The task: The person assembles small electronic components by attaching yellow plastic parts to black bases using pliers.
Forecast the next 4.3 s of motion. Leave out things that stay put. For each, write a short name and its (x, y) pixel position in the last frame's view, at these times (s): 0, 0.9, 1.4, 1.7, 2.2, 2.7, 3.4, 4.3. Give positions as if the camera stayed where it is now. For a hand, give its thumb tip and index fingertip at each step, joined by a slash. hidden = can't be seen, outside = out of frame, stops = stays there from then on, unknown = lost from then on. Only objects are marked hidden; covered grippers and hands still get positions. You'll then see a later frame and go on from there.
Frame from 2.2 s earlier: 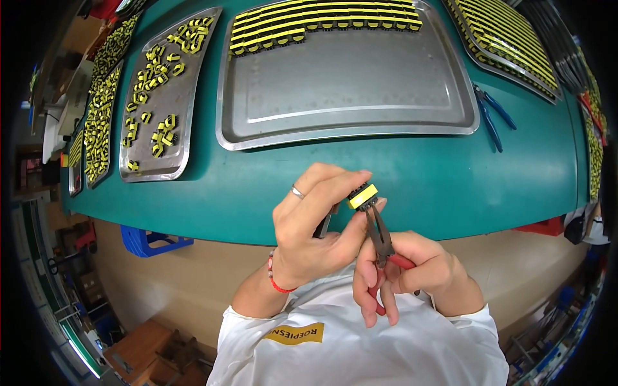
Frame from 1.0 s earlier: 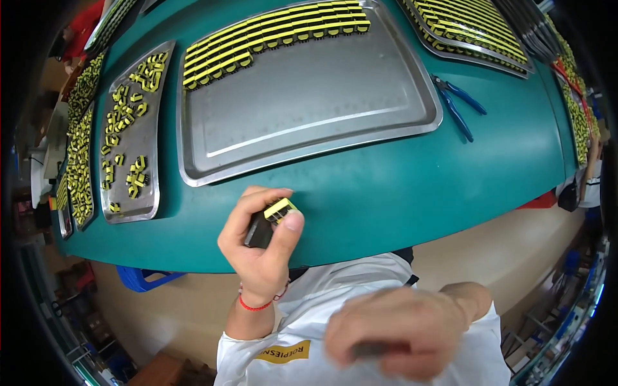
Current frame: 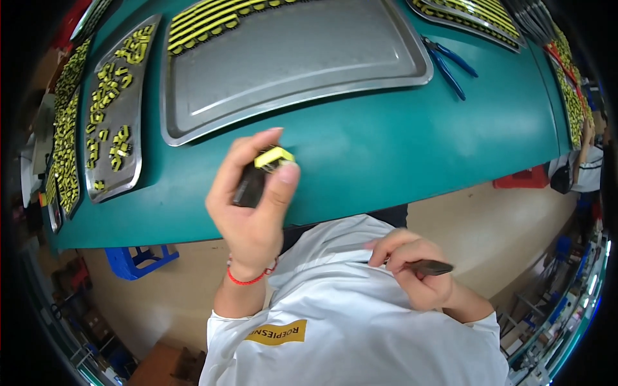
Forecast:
red-handled pliers: (421, 267) (411, 187) (396, 202) (394, 205) (419, 173) (404, 178) (409, 181) (402, 171)
dark square metal block: (249, 186) (284, 159) (301, 179) (306, 182) (313, 179) (311, 176) (327, 202) (339, 180)
yellow and black component: (274, 159) (333, 171) (330, 184) (332, 185) (311, 165) (302, 170) (330, 187) hidden
left hand: (294, 167)/(279, 142) (216, 138)/(304, 108) (232, 176)/(355, 141) (247, 165)/(358, 138) (303, 130)/(334, 110) (314, 151)/(314, 115) (355, 175)/(354, 113) (373, 198)/(359, 111)
right hand: (397, 268)/(390, 269) (343, 201)/(353, 158) (338, 209)/(344, 171) (337, 206)/(345, 172) (360, 182)/(367, 146) (357, 180)/(355, 157) (353, 206)/(349, 162) (353, 204)/(360, 175)

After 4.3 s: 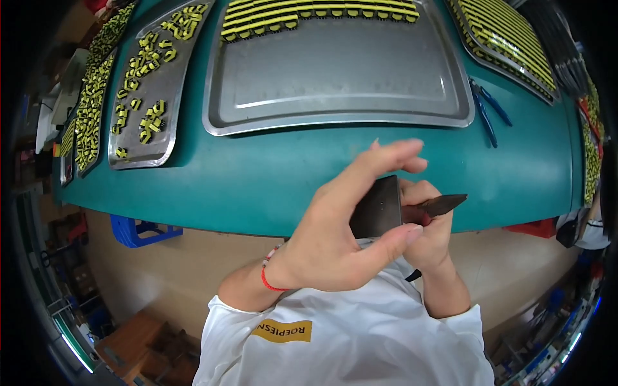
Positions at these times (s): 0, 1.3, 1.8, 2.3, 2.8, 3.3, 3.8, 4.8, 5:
red-handled pliers: (433, 207) (330, 31) (317, 20) (477, 273) hidden hidden hidden (437, 244) (458, 294)
dark square metal block: (379, 207) (149, 101) (149, 100) (136, 107) (144, 104) hidden hidden (302, 61) (297, 99)
yellow and black component: hidden (325, 36) (319, 25) (309, 21) stops
yellow and black component: hidden (153, 88) (155, 86) (142, 89) (152, 85) (309, 32) (315, 35) (319, 53) (330, 83)
left hand: (405, 230)/(410, 147) (159, 86)/(152, 81) (161, 80)/(154, 79) (149, 81)/(147, 82) (162, 75)/(157, 74) (320, 42)/(308, 28) (329, 47)/(314, 36) (332, 64)/(319, 50) (355, 95)/(341, 75)
right hand: (383, 229)/(394, 203) (326, 44)/(341, 35) (322, 27)/(332, 23) (441, 284)/(457, 272) (418, 206)/(421, 198) (419, 201)/(421, 195) (418, 207)/(422, 200) (424, 248)/(429, 245) (443, 304)/(442, 297)

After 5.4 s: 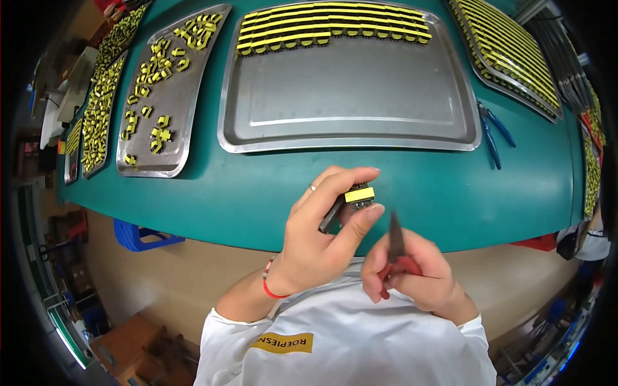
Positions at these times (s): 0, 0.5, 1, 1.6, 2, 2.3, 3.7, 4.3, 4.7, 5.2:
red-handled pliers: (397, 254) (372, 255) (377, 267) (373, 254) (371, 254) (406, 258) (398, 244) (392, 247) (398, 239) (402, 220)
dark square metal block: (331, 214) (322, 239) (320, 230) (324, 238) (321, 237) (322, 224) (343, 220) (356, 209) stops
yellow and black component: (360, 196) (356, 212) (354, 209) (360, 218) (358, 216) (355, 214) (365, 227) (364, 226) (365, 221) (361, 208)
left hand: (378, 211)/(368, 175) (348, 214)/(357, 188) (359, 212)/(356, 187) (357, 221)/(364, 197) (360, 220)/(362, 196) (366, 220)/(360, 197) (296, 196)/(389, 188) (322, 189)/(392, 183) (321, 185)/(389, 177) (334, 164)/(388, 168)
right hand: (397, 282)/(380, 266) (386, 290)/(349, 278) (390, 295)/(352, 285) (390, 287)/(365, 283) (382, 288)/(360, 282) (384, 292)/(366, 281) (365, 238)/(372, 210) (367, 238)/(370, 213) (361, 237)/(371, 210) (372, 232)/(381, 188)

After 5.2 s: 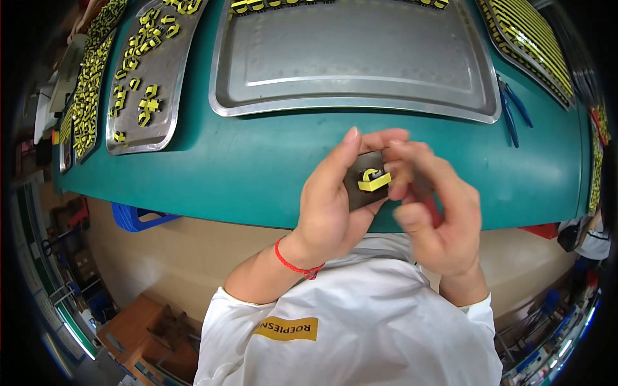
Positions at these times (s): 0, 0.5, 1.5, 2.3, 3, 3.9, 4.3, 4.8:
red-handled pliers: (423, 195) (410, 197) (490, 176) (452, 204) (453, 197) (457, 270) (491, 114) (449, 4)
dark square metal block: (365, 179) (368, 182) (364, 177) (385, 182) (406, 188) (382, 291) hidden hidden
yellow and black component: (374, 179) (378, 177) (368, 185) hidden hidden hidden hidden (396, 7)
left hand: (344, 127)/(405, 135) (342, 125)/(407, 137) (378, 141)/(401, 132) (418, 197)/(448, 129) (433, 208)/(441, 119) (446, 310)/(481, 213) (492, 28)/(466, 7) (175, 3)/(174, 5)
right hand: (389, 208)/(398, 157) (398, 187)/(389, 163) (435, 175)/(442, 133) (398, 211)/(403, 174) (405, 205)/(406, 182) (392, 255)/(411, 234) (394, 119)/(404, 63) (412, 8)/(406, 4)

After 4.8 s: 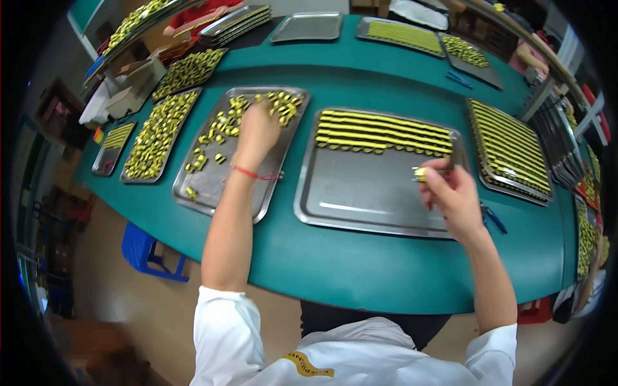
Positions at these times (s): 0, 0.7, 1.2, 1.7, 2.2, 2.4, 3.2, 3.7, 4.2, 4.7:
red-handled pliers: (451, 169) (398, 148) (429, 180) (426, 220) (418, 241) (413, 243) (407, 248) (409, 247) stops
dark square metal block: hidden hidden (288, 113) (373, 197) (381, 219) (385, 222) (378, 224) (378, 225) (377, 223) (377, 220)
yellow and black component: (422, 175) (396, 154) stops
yellow and black component: hidden (264, 116) (314, 102) (395, 190) (396, 200) (400, 207) (398, 213) stops
left hand: (279, 111)/(275, 110) (272, 131)/(271, 126) (316, 105)/(313, 100) (397, 198)/(397, 179) (388, 195)/(409, 190) (391, 198)/(417, 198) (388, 220)/(405, 196) (392, 221)/(407, 200) (396, 221)/(406, 200) (397, 223)/(404, 203)
right hand: (430, 174)/(427, 168) (400, 153)/(403, 151) (411, 193)/(417, 190) (424, 253)/(420, 231) (431, 275)/(403, 253) (430, 278)/(401, 260) (410, 276)/(398, 260) (413, 275)/(401, 262) (421, 277)/(398, 266) (414, 274)/(397, 261)

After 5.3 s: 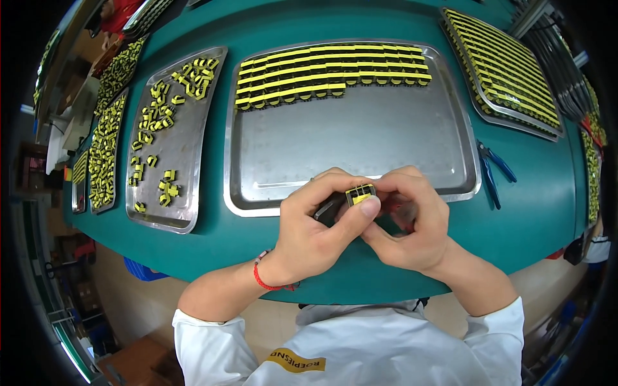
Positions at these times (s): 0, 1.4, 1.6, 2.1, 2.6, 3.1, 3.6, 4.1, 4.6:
red-handled pliers: (401, 212) (385, 220) (405, 198) (402, 196) (402, 213) (400, 215) (404, 216) (409, 222) (420, 244)
dark square metal block: (328, 208) (343, 192) (333, 204) (320, 188) (335, 205) (353, 227) (342, 220) (345, 224) (298, 194)
yellow and black component: (361, 195) (348, 213) (339, 198) (327, 198) hidden hidden hidden hidden (372, 216)
left hand: (368, 203)/(370, 184) (323, 189)/(376, 164) (324, 158)/(365, 156) (348, 188)/(349, 147) (364, 229)/(374, 158) (380, 225)/(360, 152) (379, 237)/(343, 145) (371, 233)/(367, 157) (323, 182)/(351, 160)
right hand: (361, 214)/(380, 184) (348, 231)/(352, 200) (370, 204)/(363, 176) (364, 214)/(360, 189) (357, 230)/(355, 200) (360, 230)/(353, 200) (361, 237)/(359, 202) (361, 238)/(362, 205) (363, 235)/(383, 203)

